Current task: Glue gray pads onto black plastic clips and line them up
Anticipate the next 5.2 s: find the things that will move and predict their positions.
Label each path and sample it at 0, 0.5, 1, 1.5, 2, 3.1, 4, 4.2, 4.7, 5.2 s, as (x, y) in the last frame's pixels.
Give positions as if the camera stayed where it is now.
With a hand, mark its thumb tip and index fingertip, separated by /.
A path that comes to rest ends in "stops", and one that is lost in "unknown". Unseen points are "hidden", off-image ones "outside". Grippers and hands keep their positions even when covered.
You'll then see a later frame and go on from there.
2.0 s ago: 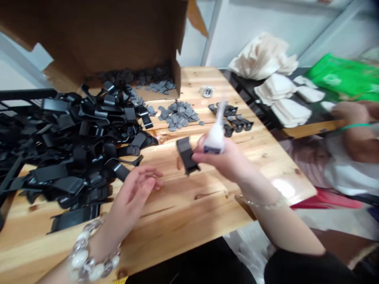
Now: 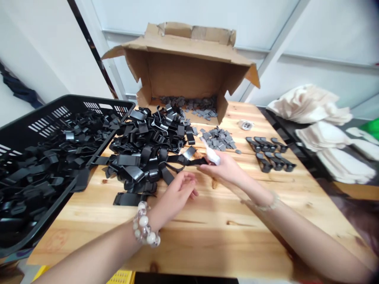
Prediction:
white glue bottle: (212, 156) (223, 176) (222, 142) (233, 177) (229, 186) (229, 189) (227, 189) (222, 195) (226, 179) (269, 158)
black plastic clip: (193, 161) (202, 185) (199, 188) (200, 189) (195, 195) (191, 198) (203, 200) (203, 198) (200, 192) (199, 192)
small gray pad: hidden hidden hidden (215, 187) (206, 199) (207, 201) (208, 196) (204, 204) (201, 194) hidden
left hand: (197, 180)/(197, 179) (204, 185)/(202, 180) (203, 199)/(206, 187) (207, 198)/(207, 189) (199, 198)/(204, 195) (206, 200)/(203, 202) (208, 206)/(211, 203) (210, 209)/(212, 200) (204, 193)/(209, 196) (202, 193)/(204, 199)
right hand: (201, 166)/(208, 164) (207, 179)/(213, 180) (220, 149)/(226, 144) (215, 185)/(216, 182) (214, 195)/(214, 192) (213, 200)/(214, 191) (210, 196)/(213, 197) (206, 200)/(210, 201) (216, 186)/(216, 179) (265, 155)/(269, 161)

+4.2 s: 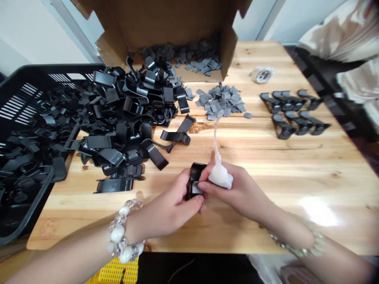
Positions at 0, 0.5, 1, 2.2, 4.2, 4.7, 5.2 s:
white glue bottle: (220, 176) (227, 156) (301, 117) (305, 139) (306, 144) (280, 149) (259, 153)
black plastic clip: (195, 181) (192, 174) (190, 174) (195, 180) (199, 187) (198, 189) (197, 184)
small gray pad: (197, 188) (192, 176) hidden hidden hidden hidden hidden
left hand: (203, 193)/(207, 182) (195, 176)/(203, 177) (194, 175)/(197, 182) (199, 181)/(201, 188) (204, 187)/(205, 191) (204, 186)/(202, 193) (202, 184)/(201, 190)
right hand: (198, 184)/(204, 184) (211, 166)/(212, 156) (295, 113)/(299, 123) (294, 128)/(295, 134) (294, 130)/(306, 144) unknown

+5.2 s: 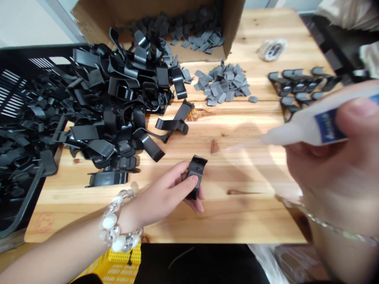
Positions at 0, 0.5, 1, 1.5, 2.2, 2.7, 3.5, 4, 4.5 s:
white glue bottle: (268, 140) (246, 145) (233, 156) (228, 159) (224, 162) (229, 153) (230, 151) (229, 150) (212, 167)
black plastic clip: (195, 176) (188, 164) (195, 170) (197, 172) (196, 173) (199, 175) (189, 182) (186, 181) (181, 169)
small gray pad: hidden hidden (199, 161) (197, 163) (197, 163) (200, 165) (193, 172) (190, 170) hidden
left hand: (200, 176)/(200, 182) (192, 165)/(197, 166) (195, 172)/(207, 169) (198, 176)/(207, 173) (199, 177)/(207, 173) (203, 180)/(213, 175) (194, 167)/(197, 170) (191, 166)/(194, 169) (180, 156)/(184, 154)

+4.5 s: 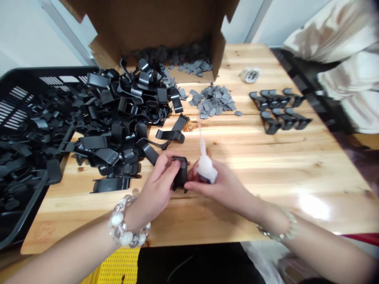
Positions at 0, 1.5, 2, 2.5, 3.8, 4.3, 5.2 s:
white glue bottle: (206, 170) (357, 77) (184, 116) (215, 135) (219, 153) (222, 165) (223, 173)
black plastic clip: (179, 173) (314, 116) stops
black plastic clip: (180, 124) (180, 124) (176, 126) (187, 138) (179, 167) (179, 163) (179, 167)
small gray pad: hidden hidden hidden hidden (195, 163) (193, 169) (198, 175)
left hand: (179, 161)/(182, 159) (187, 163)/(187, 165) (186, 165)/(186, 164) (184, 160)/(187, 151) (182, 163)/(191, 169) (192, 170)/(191, 174) (192, 173)/(192, 170)
right hand: (185, 185)/(194, 178) (314, 95)/(324, 95) (190, 126)/(177, 117) (196, 145)/(201, 136) (201, 171)/(202, 165) (203, 175)/(200, 172) (199, 187)/(201, 175)

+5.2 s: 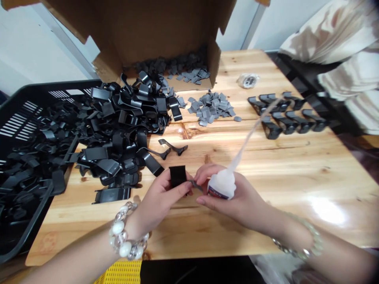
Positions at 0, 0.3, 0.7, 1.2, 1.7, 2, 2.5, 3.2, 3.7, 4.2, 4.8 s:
white glue bottle: (222, 184) (223, 175) (214, 185) (224, 179) (240, 137) (274, 127) (269, 146) (273, 146) (276, 146) (278, 146) (284, 138)
black plastic clip: (178, 177) (190, 179) (191, 184) (189, 181) (181, 178) (180, 179) (186, 187) (187, 187) (187, 187) (186, 186) (184, 184)
left hand: (192, 183)/(192, 179) (199, 193)/(202, 180) (201, 201)/(203, 184) (193, 182)/(202, 179) (184, 174)/(187, 185) (187, 175)/(188, 187) (195, 183)/(192, 192) (195, 184)/(193, 193) (195, 184)/(194, 190) (195, 183)/(193, 189) (193, 180)/(190, 190)
right hand: (198, 198)/(199, 185) (201, 183)/(202, 178) (196, 191)/(197, 187) (199, 186)/(204, 177) (236, 134)/(237, 142) (261, 126)/(273, 133) (251, 144)/(260, 138) (253, 144)/(263, 137) (255, 146)/(265, 137) (257, 145)/(270, 137) (273, 132)/(276, 126)

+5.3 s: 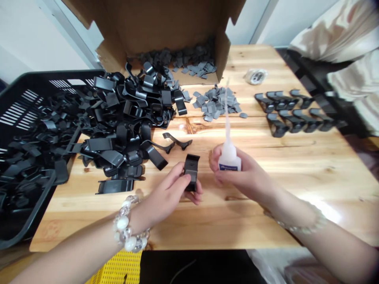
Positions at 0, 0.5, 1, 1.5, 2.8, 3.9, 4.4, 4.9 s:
white glue bottle: (229, 160) (220, 176) (226, 168) (224, 170) (226, 166) (224, 171) (220, 170) (220, 170)
black plastic clip: (190, 173) (196, 174) (197, 177) (197, 177) (198, 181) (195, 188) (196, 192) (199, 193)
small gray pad: hidden (196, 179) (201, 169) (200, 169) (202, 172) (199, 178) stops
left hand: (193, 173)/(198, 177) (199, 180)/(203, 181) (199, 180)/(205, 182) (199, 181)/(205, 180) (199, 186)/(204, 185) (198, 175)/(200, 178) (196, 178)/(195, 177) (197, 179)/(193, 180)
right hand: (213, 174)/(218, 162) (203, 178)/(206, 177) (207, 170)/(211, 169) (208, 170)/(211, 172) (206, 172)/(212, 168) (204, 179)/(210, 177) stops

